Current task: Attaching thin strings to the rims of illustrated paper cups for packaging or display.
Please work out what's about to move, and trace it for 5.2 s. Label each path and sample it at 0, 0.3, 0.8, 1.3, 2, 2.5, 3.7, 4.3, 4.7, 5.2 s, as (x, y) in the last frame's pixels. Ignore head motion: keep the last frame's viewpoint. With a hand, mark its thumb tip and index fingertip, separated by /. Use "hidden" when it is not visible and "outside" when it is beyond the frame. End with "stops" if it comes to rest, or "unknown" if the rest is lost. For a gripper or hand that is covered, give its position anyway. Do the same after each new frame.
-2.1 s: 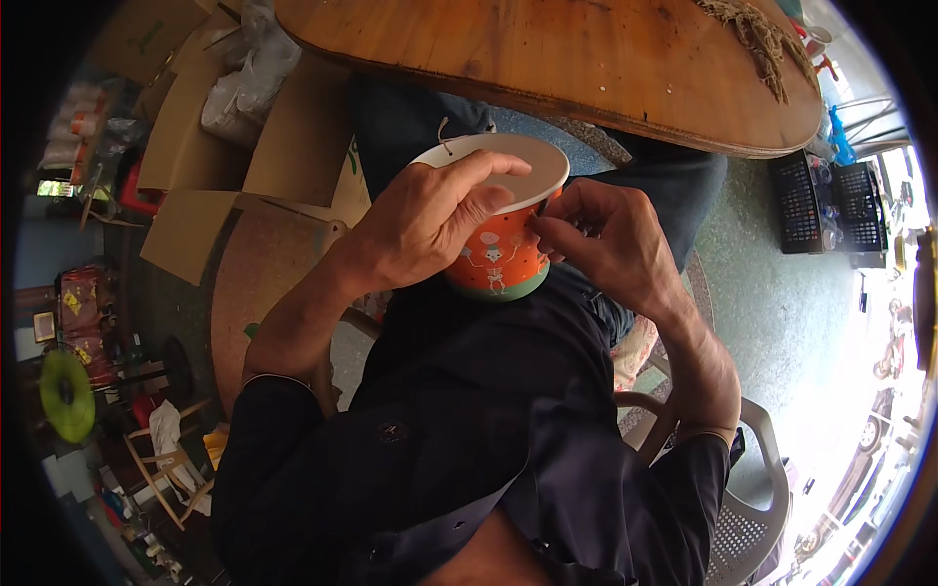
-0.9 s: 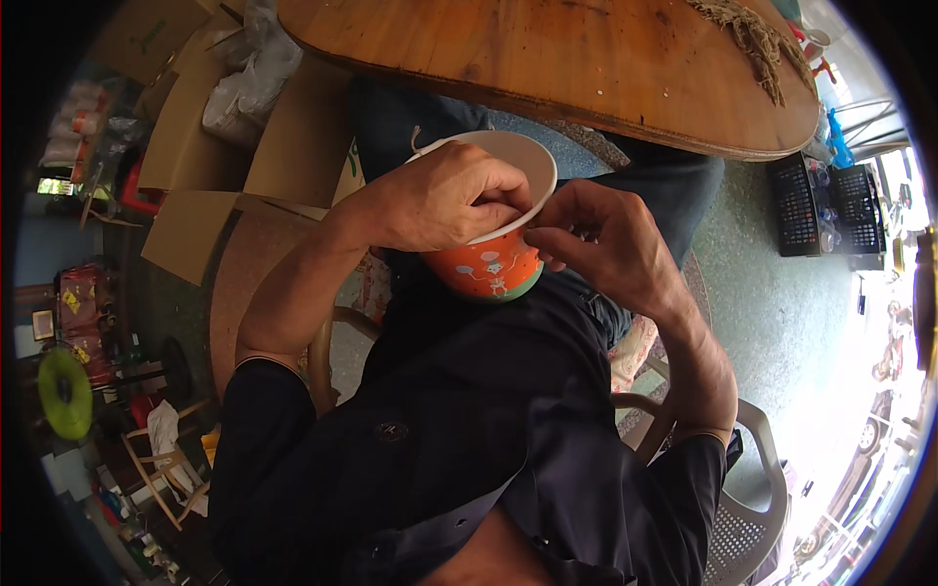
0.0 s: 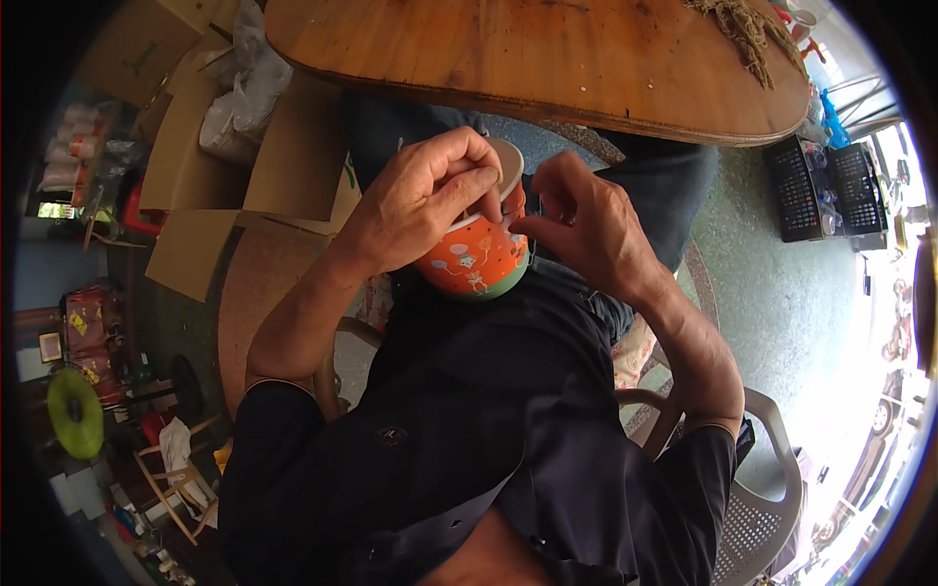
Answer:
orange illustrated paper cup: (472, 237) (471, 237) (479, 234) (497, 191) (498, 193) (495, 208) (519, 211) (534, 207) stops
thin tan string: (495, 217) (496, 217) (526, 216) (565, 216) (566, 216) (535, 162) (546, 218) (551, 211) stops
left hand: (497, 172)/(497, 185) (493, 173)/(492, 183) (508, 193)/(502, 189) (535, 241)/(526, 239) (547, 246)/(542, 249) (533, 210)/(526, 222) (525, 217)/(529, 170) (536, 231)/(545, 188) (532, 213)/(539, 205) (531, 217)/(544, 205)
right hand: (524, 223)/(541, 176) (519, 228)/(522, 208) (555, 218)/(560, 208) (591, 173)/(597, 160) (583, 205)/(587, 215) (565, 216)/(547, 182) (570, 236)/(570, 232) (567, 223)/(562, 217) (562, 214)/(547, 203) (556, 218)/(555, 212)

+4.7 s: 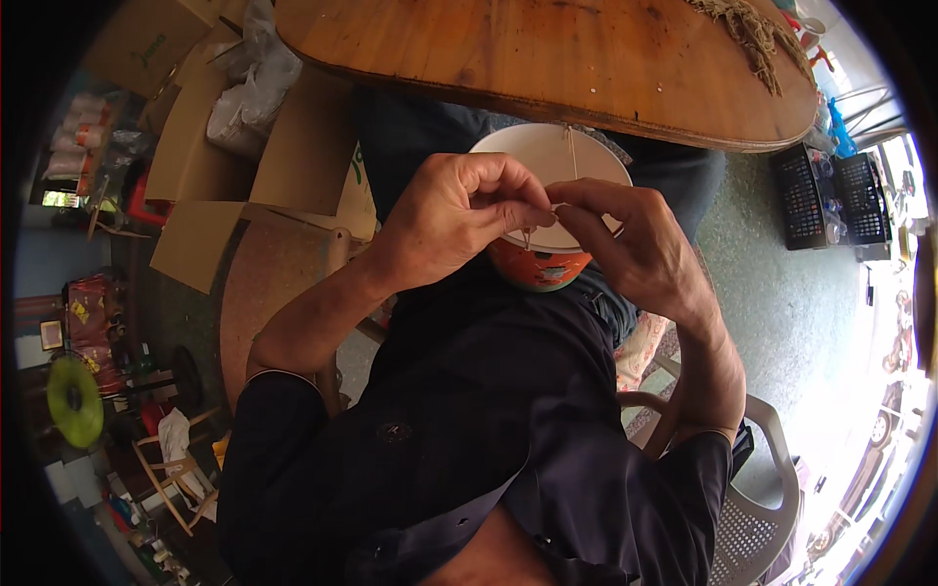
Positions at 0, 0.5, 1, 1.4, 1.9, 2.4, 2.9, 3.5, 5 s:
orange illustrated paper cup: (547, 208) (544, 208) (546, 206) (545, 206) (551, 212) (543, 207) (536, 203) (527, 198) (514, 200)
thin tan string: (557, 208) (556, 208) (559, 213) (549, 212) (548, 209) (537, 219) (531, 211) (520, 222) (511, 219)
left hand: (539, 212)/(546, 204) (539, 216)/(551, 205) (538, 212)/(546, 208) (530, 212)/(537, 208) (532, 205)/(539, 205) (527, 211)/(524, 203) (517, 209)/(492, 200) (509, 202)/(514, 200) (506, 197)/(503, 209)
right hand: (569, 214)/(555, 203) (563, 218)/(562, 212) (563, 225)/(561, 226) (556, 222)/(566, 226) (559, 212)/(551, 199) (538, 232)/(556, 230) (539, 225)/(550, 217) (544, 225)/(543, 215) (527, 224)/(530, 205)

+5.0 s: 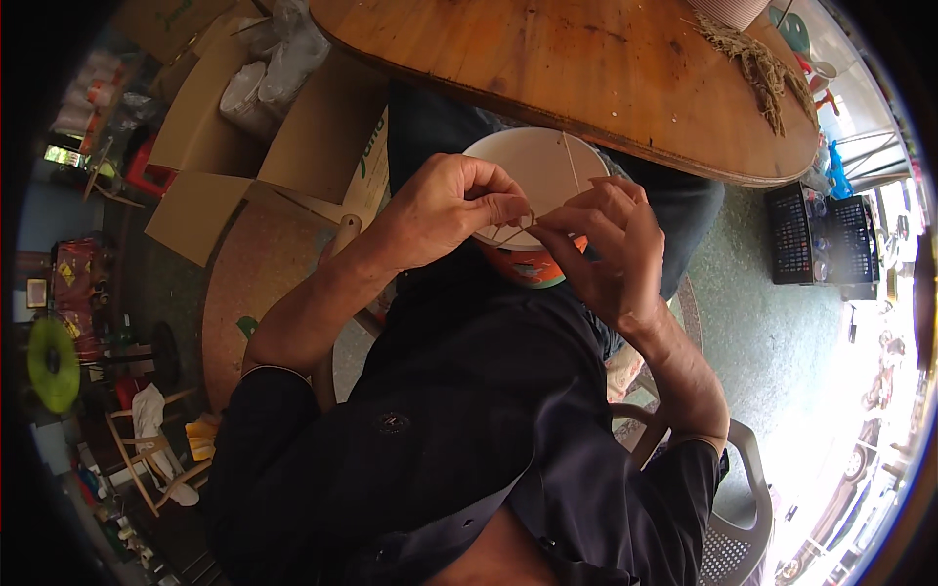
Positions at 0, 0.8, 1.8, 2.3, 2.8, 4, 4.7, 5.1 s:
orange illustrated paper cup: (535, 205) (532, 205) (531, 212) (587, 216) (499, 183) hidden outside outside
thin tan string: (531, 223) (526, 225) (562, 227) (646, 212) (441, 58) outside hidden hidden
left hand: (528, 202)/(521, 213) (529, 210)/(521, 218) (543, 244)/(540, 237) (543, 252)/(534, 250) (427, 70)/(432, 84) (514, 61)/(506, 54) (497, 74)/(493, 64) (499, 69)/(496, 60)
right hand: (545, 229)/(552, 211) (545, 229)/(544, 215) (576, 222)/(578, 215) (711, 166)/(712, 148) (583, 277)/(617, 150) unknown

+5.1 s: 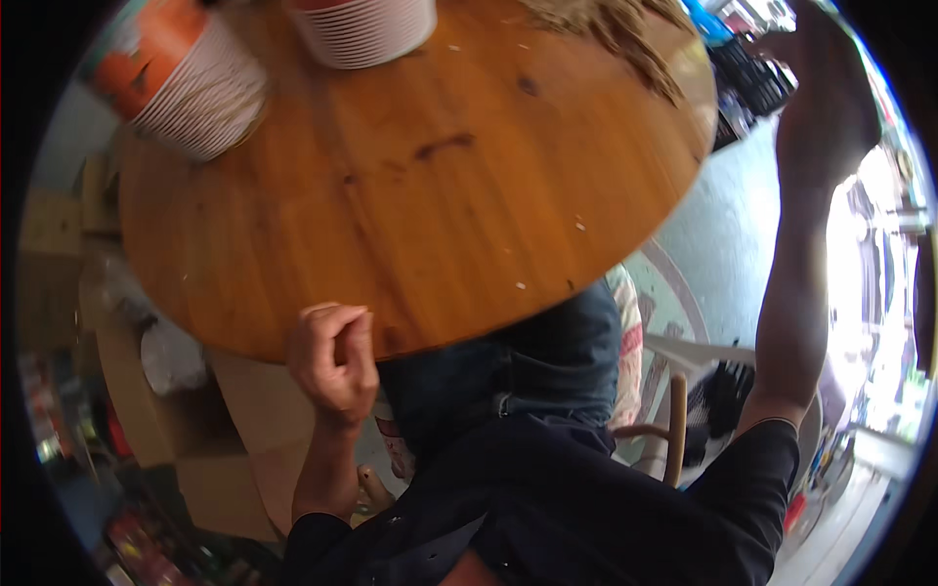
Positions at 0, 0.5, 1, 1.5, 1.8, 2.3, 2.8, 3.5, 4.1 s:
translucent yellow drinking bottle: hidden (597, 250) hidden hidden hidden (632, 239) (699, 287) (717, 293) (714, 273)
yellow bottle lid: hidden (609, 245) hidden hidden hidden (652, 239) (742, 289) (760, 297) (754, 277)
left hand: (365, 311)/(357, 311) (541, 287)/(537, 289) (549, 299)/(541, 295) (550, 306)/(547, 302) (552, 304)/(544, 303) (579, 308)/(580, 295) (690, 313)/(703, 249) (704, 314)/(724, 266) (708, 301)/(720, 246)
right hand: (798, 44)/(778, 17) (641, 256)/(653, 244) (583, 250)/(600, 224) (560, 248)/(574, 226) (571, 259)/(585, 238) (644, 245)/(663, 220) (728, 300)/(749, 255) (737, 317)/(767, 254) (736, 322)/(770, 239)

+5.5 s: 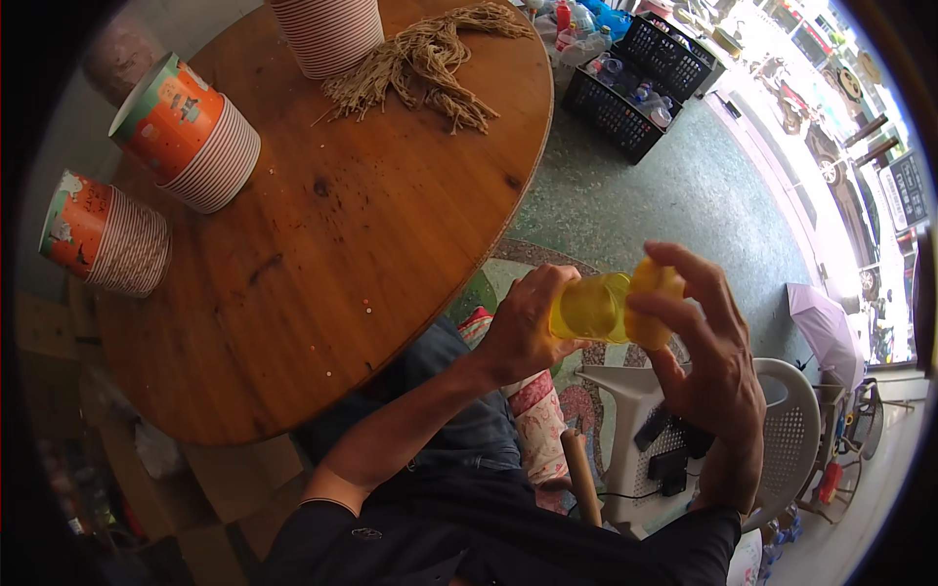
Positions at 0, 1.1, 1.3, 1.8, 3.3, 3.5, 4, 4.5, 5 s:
translucent yellow drinking bottle: (586, 309) (721, 408) (745, 414) (757, 427) (768, 435) (756, 443) (683, 426) (594, 320) (585, 321)
yellow bottle lid: (654, 303) (744, 279) hidden hidden hidden hidden (756, 306) (648, 332) (631, 326)
left hand: (587, 338)/(581, 278) (742, 390)/(758, 346) (762, 369)/(790, 344) (765, 394)/(826, 386) (773, 413)/(852, 365) (759, 417)/(844, 368) (700, 389)/(709, 314) (595, 335)/(601, 283) (578, 330)/(589, 288)
right hand: (648, 336)/(642, 294) (733, 291)/(741, 254) (732, 296)/(739, 258) (740, 298)/(744, 257) (742, 305)/(745, 255) (737, 305)/(740, 243) (782, 357)/(780, 260) (632, 373)/(643, 292) (597, 343)/(629, 287)

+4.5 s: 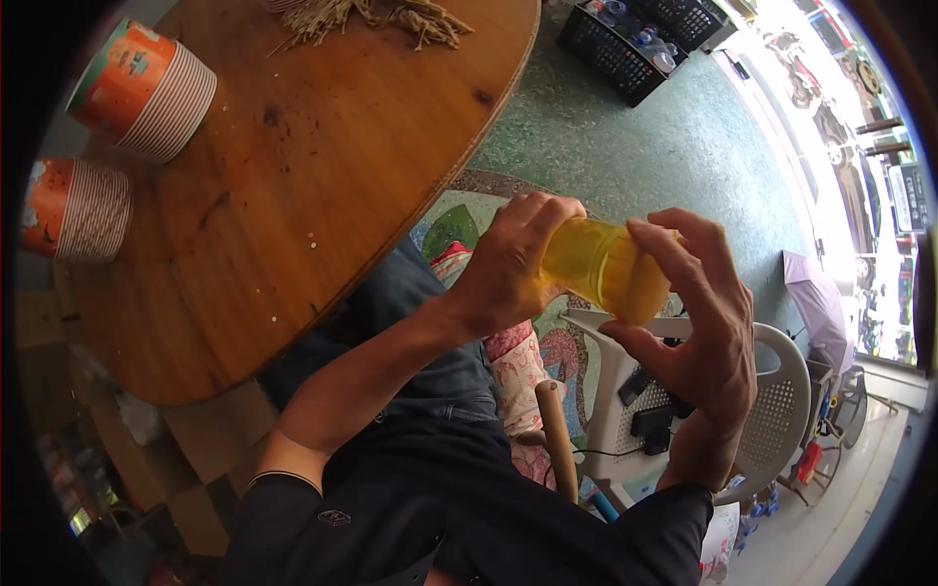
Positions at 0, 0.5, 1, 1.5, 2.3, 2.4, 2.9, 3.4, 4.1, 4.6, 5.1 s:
translucent yellow drinking bottle: (575, 259) (524, 255) (471, 266) (411, 267) (390, 290) (389, 287) (461, 229) hidden hidden (396, 285) hidden
yellow bottle lid: (639, 278) (571, 263) (510, 270) (382, 273) (385, 297) (374, 293) (493, 217) hidden hidden (400, 274) hidden
left hand: (577, 277)/(584, 216) (557, 270)/(570, 222) (555, 292)/(554, 234) (557, 277)/(553, 224) (558, 287)/(555, 236) (559, 286)/(556, 235) (518, 303)/(517, 255) (268, 315)/(244, 299) (291, 302)/(262, 298) (300, 298)/(273, 285) (163, 199)/(163, 182)
right hand: (616, 326)/(635, 227) (577, 287)/(618, 224) (588, 307)/(562, 243) (561, 270)/(612, 214) (550, 300)/(579, 223) (555, 293)/(580, 226) (568, 229)/(592, 200) (544, 247)/(573, 234) (532, 237)/(550, 237) (666, 113)/(658, 114) outside

